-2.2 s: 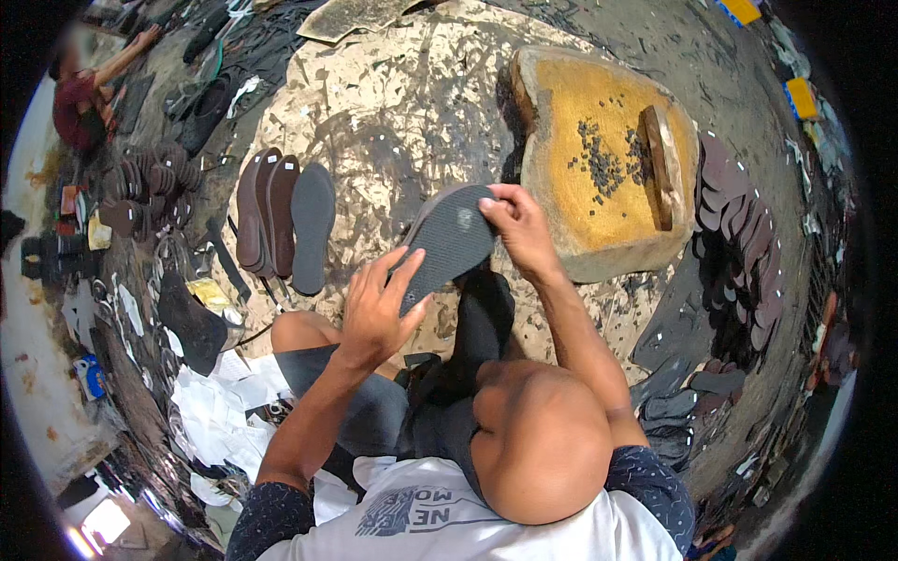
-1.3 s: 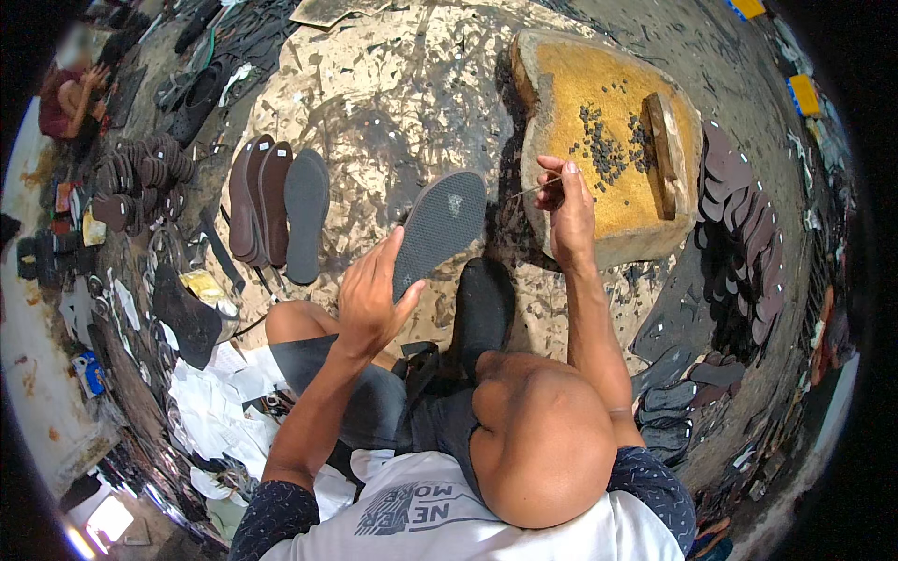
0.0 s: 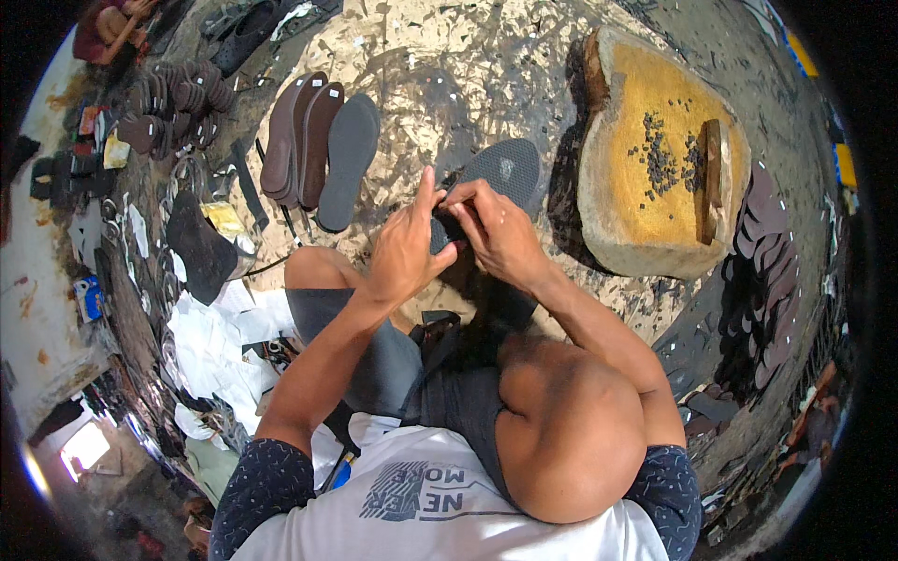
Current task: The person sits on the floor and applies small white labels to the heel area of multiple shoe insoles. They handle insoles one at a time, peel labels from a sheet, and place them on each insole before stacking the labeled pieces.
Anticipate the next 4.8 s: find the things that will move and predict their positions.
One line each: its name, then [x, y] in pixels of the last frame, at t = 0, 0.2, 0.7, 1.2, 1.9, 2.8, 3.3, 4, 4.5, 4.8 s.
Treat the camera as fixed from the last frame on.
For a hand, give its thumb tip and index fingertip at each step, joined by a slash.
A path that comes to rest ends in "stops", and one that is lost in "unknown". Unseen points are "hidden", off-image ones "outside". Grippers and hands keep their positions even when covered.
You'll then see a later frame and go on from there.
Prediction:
dark gray textured sole template: [484, 185] [479, 184] [418, 132] [481, 190] [479, 190] [465, 163] [488, 189] [483, 191] [490, 178] [484, 180]
thin metal marking tool: [457, 203] [478, 211] [604, 151] [555, 138] [522, 146] [543, 165] [562, 143] [518, 156] [458, 195] [470, 221]
brown insole with white label: hidden hidden [473, 201] hidden hidden [454, 170] [419, 109] stops
left hand: [454, 247]/[424, 165] [453, 246]/[426, 164] [408, 197]/[388, 135] [453, 241]/[437, 180] [456, 242]/[428, 170] [440, 211]/[421, 143] [457, 241]/[445, 181] [459, 239]/[440, 170] stops
right hand: [464, 203]/[465, 194] [478, 208]/[479, 202] [606, 150]/[605, 144] [554, 134]/[556, 131] [522, 149]/[528, 141] [534, 171]/[531, 163] [559, 139]/[563, 135] [509, 163]/[513, 157] [456, 198]/[463, 188] [473, 218]/[476, 209]

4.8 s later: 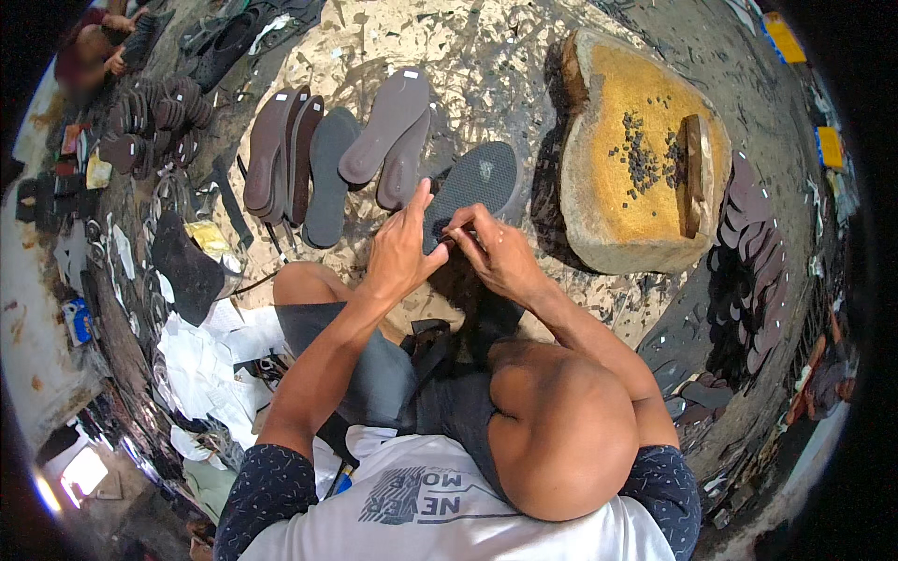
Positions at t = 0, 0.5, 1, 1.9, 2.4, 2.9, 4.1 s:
thin metal marking tool: [457, 231] [561, 152] [545, 150] [458, 192] [446, 199] [460, 222] [528, 158]
brown insole with white label: [514, 194] [487, 211] [403, 127] stops
right hand: [460, 228]/[463, 218] [559, 148]/[560, 143] [545, 147]/[549, 142] [446, 200]/[454, 188] [442, 204]/[450, 193] [454, 222]/[463, 211] [537, 154]/[541, 149]

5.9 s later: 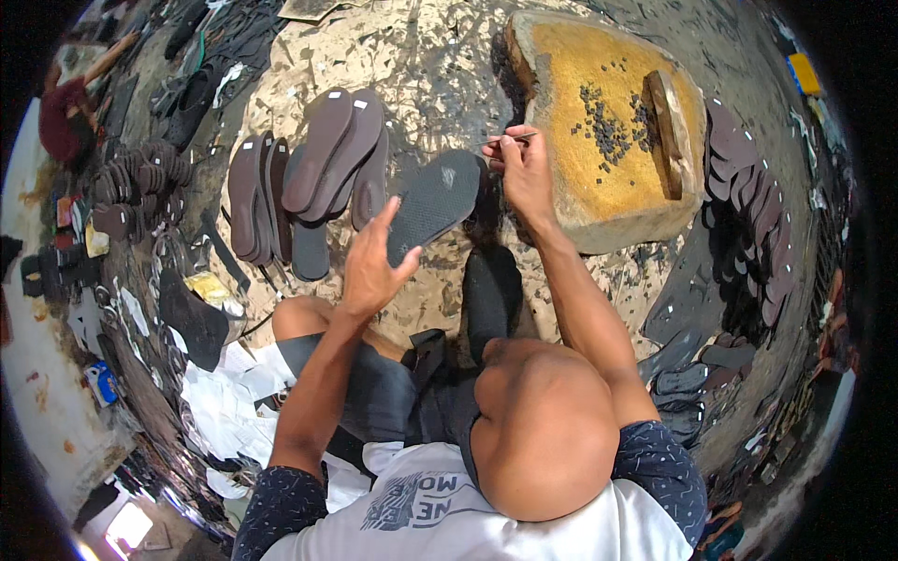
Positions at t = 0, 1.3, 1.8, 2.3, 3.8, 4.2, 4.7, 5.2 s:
dark gray textured sole template: [432, 202] [436, 192] [369, 157] [441, 196] [441, 193] [358, 149] [444, 193] [442, 195]
thin metal marking tool: [508, 139] [424, 209] [499, 146] [500, 139] [428, 231] [525, 151] [527, 153] [467, 161]
brown insole with white label: hidden hidden [366, 172] [330, 146] stops
brown insole with white label: hidden hidden [423, 210] hidden hidden [348, 143] [316, 150] [316, 150]
left hand: [414, 250]/[390, 197] [422, 252]/[389, 192] [361, 208]/[339, 165] [422, 244]/[408, 196] [423, 246]/[393, 188] [359, 199]/[328, 150] [428, 240]/[407, 188] [430, 240]/[407, 188]
right hand: [505, 136]/[506, 131] [426, 207]/[428, 203] [502, 141]/[499, 136] [499, 138]/[498, 133] [431, 229]/[429, 223] [528, 148]/[527, 144] [530, 150]/[528, 146] [470, 161]/[473, 155]

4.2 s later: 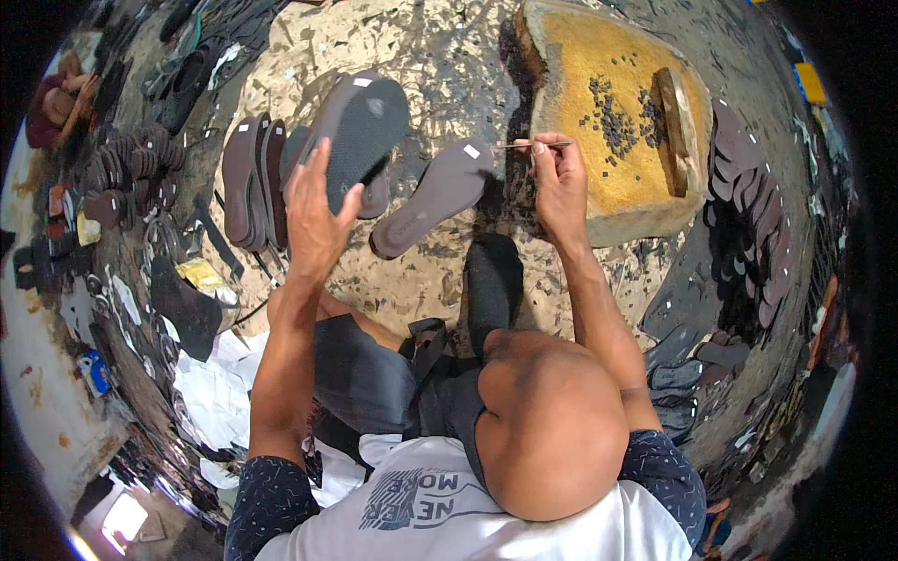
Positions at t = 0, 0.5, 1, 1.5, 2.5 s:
dark gray textured sole template: [359, 137] [447, 184] [444, 186] [448, 173] [449, 188]
thin metal marking tool: [533, 144] [534, 146] [471, 152] [410, 198] [538, 145]
brown insole with white label: [354, 132] [319, 139] stops
left hand: [359, 190]/[327, 139] [429, 232]/[409, 179] [431, 232]/[408, 178] [427, 235]/[394, 175] [428, 233]/[411, 182]
right hand: [536, 142]/[534, 138] [537, 143]/[535, 139] [474, 153]/[477, 147] [420, 199]/[420, 195] [546, 142]/[544, 137]

